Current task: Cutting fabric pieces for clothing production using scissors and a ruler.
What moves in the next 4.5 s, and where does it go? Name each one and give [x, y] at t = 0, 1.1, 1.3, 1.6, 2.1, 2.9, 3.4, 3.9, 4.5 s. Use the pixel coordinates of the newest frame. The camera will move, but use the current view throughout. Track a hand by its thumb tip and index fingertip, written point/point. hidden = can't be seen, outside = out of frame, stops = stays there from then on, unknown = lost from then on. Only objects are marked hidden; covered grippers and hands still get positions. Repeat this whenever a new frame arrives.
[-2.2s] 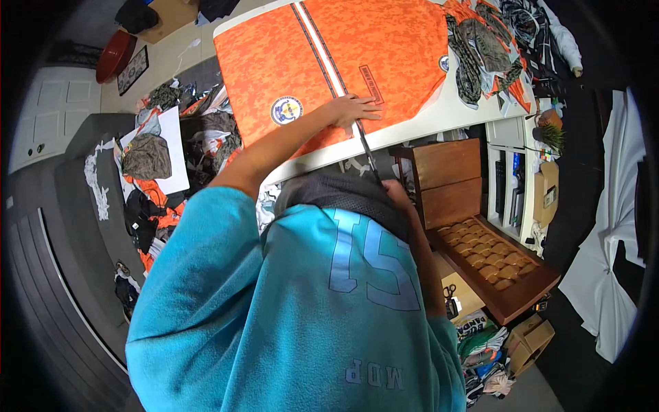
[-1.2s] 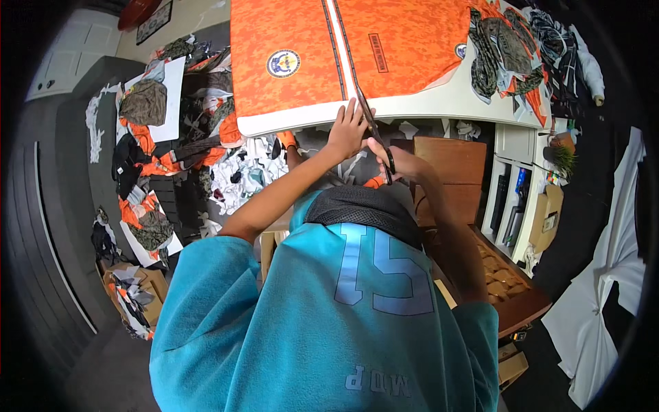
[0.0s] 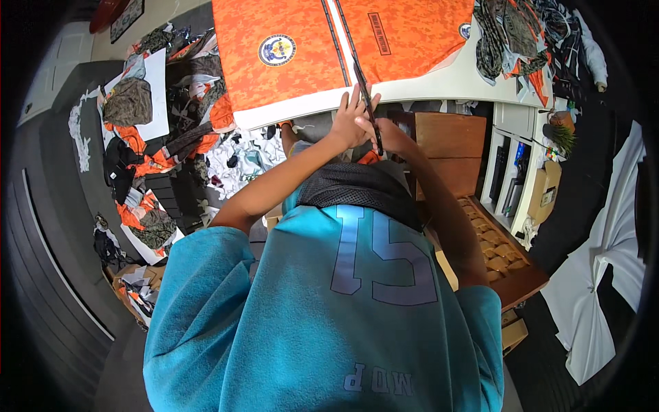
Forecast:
black tailor's scissors: [369, 107] [367, 94] [365, 89] [366, 85] [366, 84] [364, 72] [362, 65] [360, 60] [358, 57]
left hand: [371, 128]/[378, 93] [372, 134]/[379, 100] [368, 133]/[370, 111] [375, 131]/[367, 117] [376, 130]/[364, 112] [374, 134]/[369, 109] [375, 133]/[368, 108] [375, 134]/[377, 101] [374, 135]/[382, 101]
right hand: [360, 121]/[369, 142] [369, 97]/[370, 118] [361, 100]/[366, 120] [362, 95]/[367, 114] [357, 92]/[364, 112] [355, 81]/[370, 105] [350, 73]/[368, 98] [348, 69]/[367, 93] [344, 64]/[364, 88]

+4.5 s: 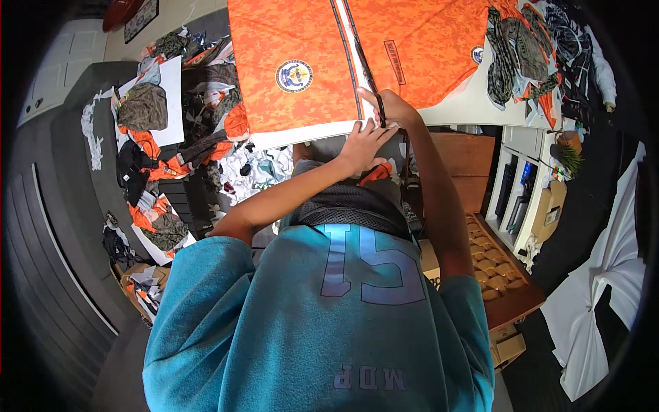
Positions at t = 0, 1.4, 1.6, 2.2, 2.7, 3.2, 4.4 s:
black tailor's scissors: [373, 83] [368, 69] [367, 66] [366, 61] [364, 58] [364, 52] [357, 34]
right hand: [359, 90]/[377, 115] [356, 82]/[375, 101] [357, 79]/[373, 99] [357, 73]/[373, 91] [354, 66]/[370, 84] [353, 59]/[370, 79] [344, 42]/[363, 62]

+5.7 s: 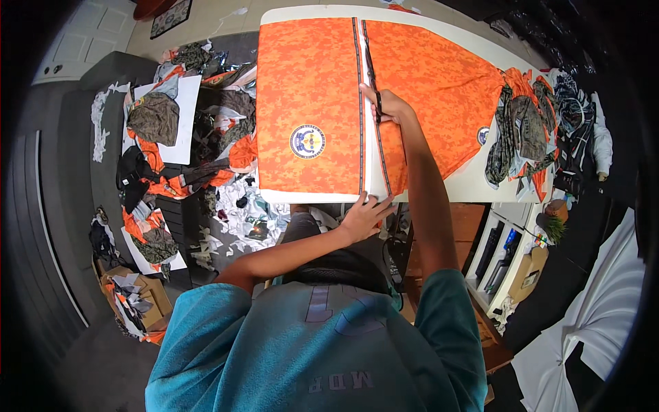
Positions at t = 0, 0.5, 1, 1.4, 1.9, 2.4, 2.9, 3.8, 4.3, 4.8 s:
black tailor's scissors: [375, 85] [375, 79] [375, 74] [372, 68] [376, 65] [372, 59] [369, 56] [452, 117] [546, 134] [569, 160]
long orange and gray camo fabric panel: [309, 105] [309, 105] [309, 105] [309, 105] [309, 105] [309, 105] [309, 105] [300, 96] [314, 98] [406, 114]
smaller orange camo fabric piece: [435, 97] [435, 97] [435, 97] [435, 97] [435, 97] [435, 97] [435, 97] [444, 100] [515, 120] [545, 128]
left hand: [378, 229]/[393, 206] [378, 229]/[393, 206] [379, 228]/[393, 206] [378, 227]/[393, 206] [380, 230]/[395, 207] [379, 228]/[394, 205] [378, 228]/[393, 206] [314, 135]/[313, 122] [357, 109]/[354, 108] [448, 153]/[457, 135]
right hand: [360, 86]/[372, 108] [360, 80]/[371, 100] [360, 73]/[372, 94] [358, 70]/[370, 92] [362, 66]/[373, 86] [358, 61]/[370, 80] [356, 58]/[366, 77] [441, 130]/[443, 138] [535, 134]/[532, 135] [563, 159]/[560, 163]

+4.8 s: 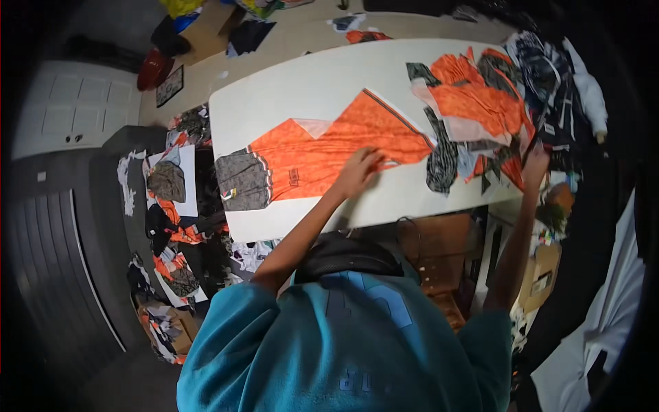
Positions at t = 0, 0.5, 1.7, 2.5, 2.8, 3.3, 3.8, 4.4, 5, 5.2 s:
black tailor's scissors: [536, 134] [459, 149] hidden [461, 148] stops
long orange and gray camo fabric panel: [324, 152] [319, 159] [243, 86] [285, 137] [289, 138] [289, 146] [282, 148] [265, 144] [246, 149] [278, 133]
left hand: [377, 175]/[382, 155] [291, 192]/[289, 190] [136, 155]/[136, 138] [245, 168]/[236, 153] [266, 127]/[255, 110] [267, 118]/[264, 100] [288, 211]/[279, 188] [301, 162]/[304, 158] [273, 181]/[279, 164] [241, 166]/[243, 162]
right hand: [525, 136]/[526, 142] [451, 140]/[464, 140] [415, 89]/[401, 57] [347, 162]/[350, 143] [368, 167]/[379, 153] [367, 174]/[364, 172] [362, 191]/[362, 190] [357, 150]/[355, 153] [327, 158]/[320, 146] [384, 119]/[384, 110]

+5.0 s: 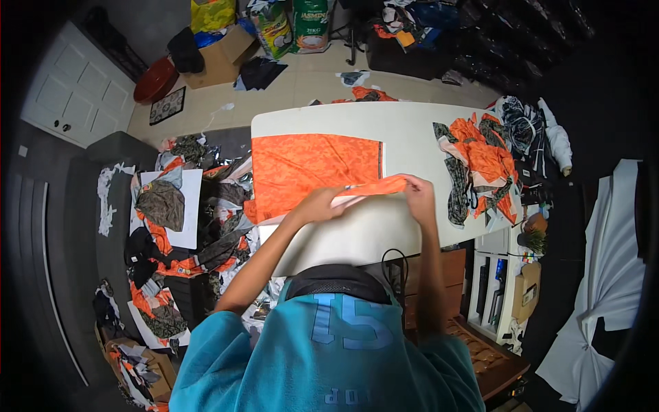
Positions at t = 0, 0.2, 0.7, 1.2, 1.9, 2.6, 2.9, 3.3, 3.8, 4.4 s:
black tailor's scissors: [472, 191] [472, 191] [472, 191] [472, 191] [472, 191] [472, 191] [469, 186] [485, 222] [449, 275] [436, 275]
long orange and gray camo fabric panel: [314, 172] [329, 165] [350, 80] [355, 141] [340, 181] [343, 185] stops
left hand: [340, 207]/[344, 193] [275, 194]/[275, 190] [142, 101]/[144, 96] [191, 179]/[194, 170] [264, 240]/[262, 231] [368, 246]/[352, 225] [369, 244]/[360, 225] [402, 243]/[401, 232] [400, 226]/[407, 224] [403, 236]/[415, 233]
right hand: [403, 189]/[397, 179] [431, 164]/[429, 158] [493, 79]/[490, 69] [446, 189]/[445, 181] [417, 240]/[416, 224] [462, 201]/[462, 198] [457, 196]/[463, 199] [462, 235]/[461, 230] [425, 294]/[423, 294] [418, 297]/[415, 301]

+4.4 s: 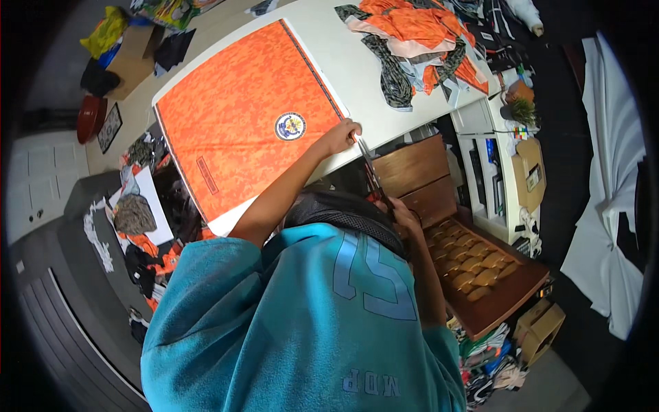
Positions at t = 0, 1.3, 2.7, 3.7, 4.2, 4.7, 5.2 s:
black tailor's scissors: [375, 177] [376, 173] [374, 171] [372, 167] [372, 167] [369, 161] [369, 159]
left hand: [347, 140]/[359, 132] [349, 137]/[354, 133] [347, 139]/[355, 129] [344, 138]/[353, 127] [344, 139]/[353, 128] [348, 138]/[352, 119] [349, 138]/[351, 123]
right hand: [378, 206]/[381, 212] [375, 191]/[384, 199] [376, 191]/[385, 201] [373, 186]/[382, 197] [374, 187]/[384, 197] [375, 184]/[382, 194] [373, 177]/[380, 187]

